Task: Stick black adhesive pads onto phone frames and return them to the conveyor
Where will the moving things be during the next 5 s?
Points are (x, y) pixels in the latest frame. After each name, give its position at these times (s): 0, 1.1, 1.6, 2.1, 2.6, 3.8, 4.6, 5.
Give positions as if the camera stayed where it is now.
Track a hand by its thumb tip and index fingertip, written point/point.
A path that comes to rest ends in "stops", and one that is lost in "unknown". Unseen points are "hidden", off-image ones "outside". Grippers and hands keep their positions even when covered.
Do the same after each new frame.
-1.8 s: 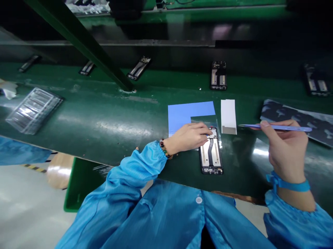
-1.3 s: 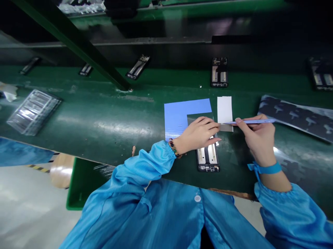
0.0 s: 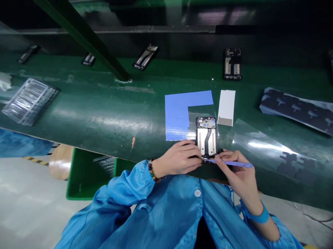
blue tweezers: (230, 163) (271, 158) outside outside (248, 137) (236, 133) (258, 131) (268, 132)
black phone frame: (207, 140) (207, 140) (207, 140) (207, 140) (207, 140) (207, 140) (206, 140) (207, 158)
black adhesive pad: (288, 165) (288, 165) (288, 165) (297, 154) (219, 129) (206, 128) (209, 126) (213, 148)
left hand: (201, 165)/(201, 163) (203, 165)/(200, 165) (272, 196)/(270, 174) (265, 193)/(270, 169) (202, 128)/(204, 120) (202, 127)/(204, 122) (206, 153)/(215, 137) (197, 181)/(216, 189)
right hand: (216, 158)/(225, 165) (251, 152)/(260, 157) (320, 170)/outside (325, 160)/outside (238, 130)/(250, 139) (224, 127)/(235, 135) (246, 123)/(255, 132) (260, 122)/(267, 132)

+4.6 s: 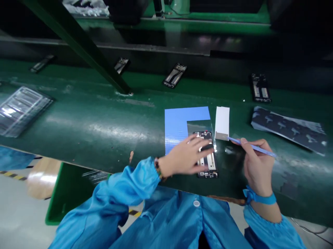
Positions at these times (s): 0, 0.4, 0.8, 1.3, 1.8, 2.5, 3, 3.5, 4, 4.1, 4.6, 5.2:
blue tweezers: (252, 147) (261, 147) (265, 149) (259, 149) (261, 147) (214, 145) (217, 143) (226, 134) (230, 132) (238, 131) (261, 147) (318, 182)
black phone frame: (206, 155) (207, 173) (225, 74) (221, 83) stops
black phone frame: (175, 75) (175, 75) (175, 75) (187, 73) (200, 126) (206, 152) stops
black adhesive pad: (208, 142) (212, 163) (230, 70) (224, 78) stops
left hand: (205, 168)/(213, 151) (197, 198)/(216, 206) (208, 88)/(217, 83) (189, 81)/(184, 75) (203, 112)/(197, 108) (199, 131)/(203, 130) (198, 132)/(203, 130) (202, 140)/(205, 136) (202, 140)/(202, 141) (202, 140)/(203, 142) (202, 139)/(202, 142) (253, 187)/(251, 176)
right hand: (242, 139)/(250, 147) (253, 139)/(260, 147) (259, 142)/(263, 150) (250, 141)/(253, 147) (255, 140)/(257, 144) (207, 140)/(216, 144) (209, 140)/(219, 144) (218, 131)/(228, 135) (222, 129)/(231, 133) (229, 127)/(238, 132) (256, 141)/(261, 148) (304, 172)/(315, 180)

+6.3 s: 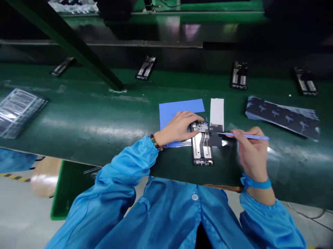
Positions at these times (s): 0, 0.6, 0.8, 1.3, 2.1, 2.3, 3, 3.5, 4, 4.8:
blue tweezers: (243, 136) (227, 130) (227, 130) (227, 130) (217, 135) (206, 136) (247, 125) (238, 125) (240, 123) (221, 166)
black adhesive pad: (216, 136) (203, 135) stops
left hand: (198, 129)/(203, 120) (196, 131)/(202, 122) (196, 131)/(202, 122) (196, 131)/(202, 124) (190, 125)/(197, 123) (187, 126)/(191, 129) (211, 136)/(212, 132) (214, 139)/(214, 132) (213, 139)/(215, 131) (194, 166)/(194, 167)
right hand: (235, 131)/(246, 137) (217, 127)/(228, 131) (217, 127)/(228, 131) (217, 126)/(228, 130) (208, 132)/(216, 134) (198, 135)/(207, 136) (237, 121)/(250, 125) (230, 121)/(239, 124) (233, 121)/(243, 125) (211, 163)/(219, 169)

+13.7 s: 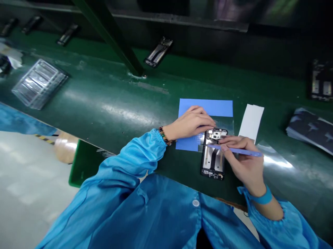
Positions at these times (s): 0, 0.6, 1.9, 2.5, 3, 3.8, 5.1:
blue tweezers: (235, 150) (235, 143) (307, 150) (295, 151) (294, 150) (293, 151) (235, 188)
left hand: (213, 130)/(216, 129) (212, 135)/(213, 130) (232, 149)/(229, 144) (246, 158)/(245, 147) (247, 160)/(246, 149) (246, 166)/(248, 149) (203, 178)/(203, 176)
right hand: (222, 146)/(231, 150) (223, 140)/(231, 145) (291, 142)/(303, 148) (280, 142)/(290, 150) (279, 143)/(287, 150) (279, 144)/(289, 150) (225, 180)/(231, 188)

